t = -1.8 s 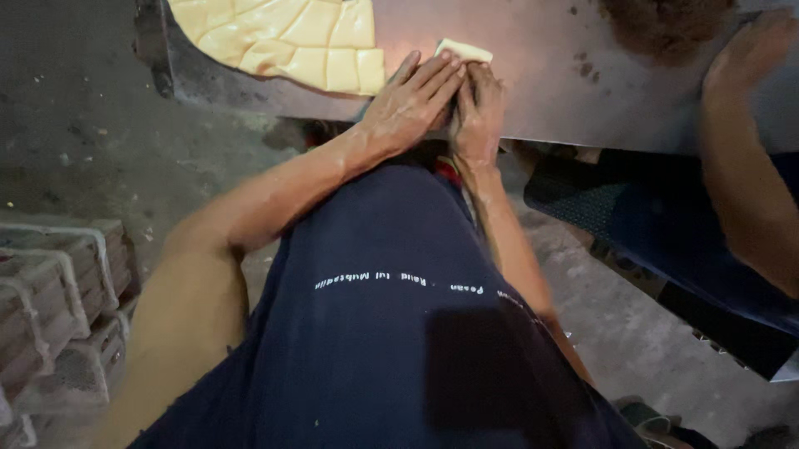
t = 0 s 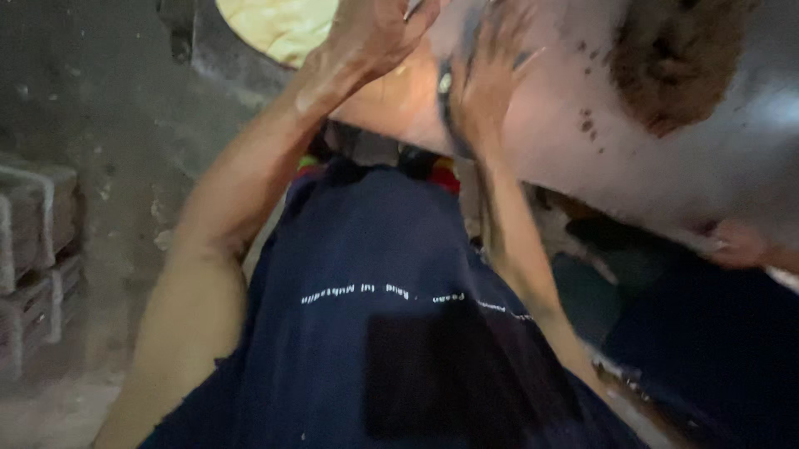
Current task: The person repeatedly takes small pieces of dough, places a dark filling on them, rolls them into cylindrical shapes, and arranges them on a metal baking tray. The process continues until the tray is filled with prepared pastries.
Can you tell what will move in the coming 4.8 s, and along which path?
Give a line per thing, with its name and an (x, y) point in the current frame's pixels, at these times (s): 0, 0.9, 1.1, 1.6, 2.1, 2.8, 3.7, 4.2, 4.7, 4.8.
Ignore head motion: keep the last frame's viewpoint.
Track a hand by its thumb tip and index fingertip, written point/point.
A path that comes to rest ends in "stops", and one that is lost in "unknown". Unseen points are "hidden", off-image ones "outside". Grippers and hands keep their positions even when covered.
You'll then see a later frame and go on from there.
rolled dough cylinder: hidden hidden outside hidden hidden outside outside outside (578, 232) (568, 273)
small flat dough piece: hidden (470, 90) (472, 101) (470, 82) (486, 85) (480, 90) (480, 90) (480, 90) hidden hidden
metal baking tray of rolled pastries: hidden outside outside outside outside outside outside outside (621, 200) (610, 250)
left hand: (432, 43)/(431, 21) (467, 96)/(453, 74) (464, 103)/(452, 85) (441, 117)/(453, 92) (455, 119)/(481, 95) outside outside outside (446, 88)/(474, 49) (475, 121)/(505, 88)
right hand: (456, 55)/(486, 11) outside outside outside outside (715, 75)/(715, 66) outside (752, 35)/(733, 21) (545, 315)/(555, 310) (528, 351)/(537, 348)

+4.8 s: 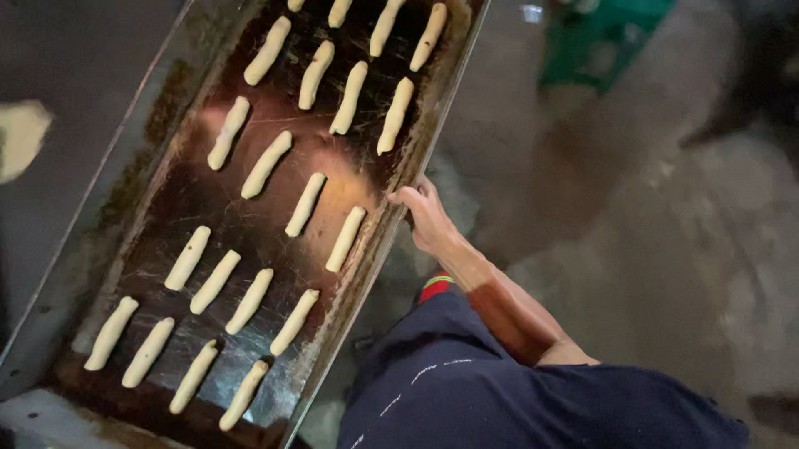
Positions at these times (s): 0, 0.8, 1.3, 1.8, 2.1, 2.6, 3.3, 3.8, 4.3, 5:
rolled dough cylinder: (305, 205) (579, 49) outside outside outside outside outside outside outside outside
metal baking tray of rolled pastries: (262, 181) (560, 18) outside outside outside outside outside outside outside outside
left hand: (238, 394)/(207, 380) (348, 82)/(337, 56) outside outside outside outside outside outside outside outside
right hand: (396, 197)/(393, 180) (645, 102)/(651, 103) (716, 4)/outside outside outside outside outside outside outside outside

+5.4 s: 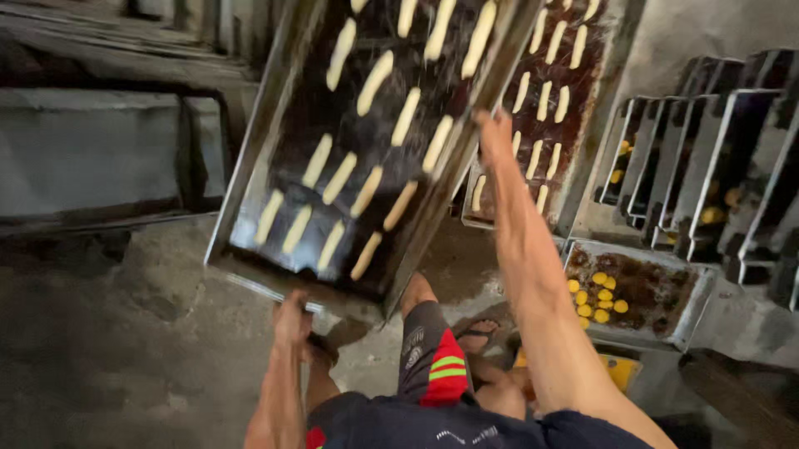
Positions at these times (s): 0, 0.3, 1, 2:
rolled dough cylinder: (406, 117) (429, 45) (457, 53) hidden
metal baking tray of rolled pastries: (378, 106) (400, 58) (431, 79) hidden
left hand: (304, 280)/(294, 268) (361, 195)/(346, 186) (423, 216)/(415, 210) (267, 350)/(277, 321)
right hand: (467, 105)/(487, 93) (477, 42)/(478, 15) (512, 174)/(513, 162) (341, 434)/(359, 413)

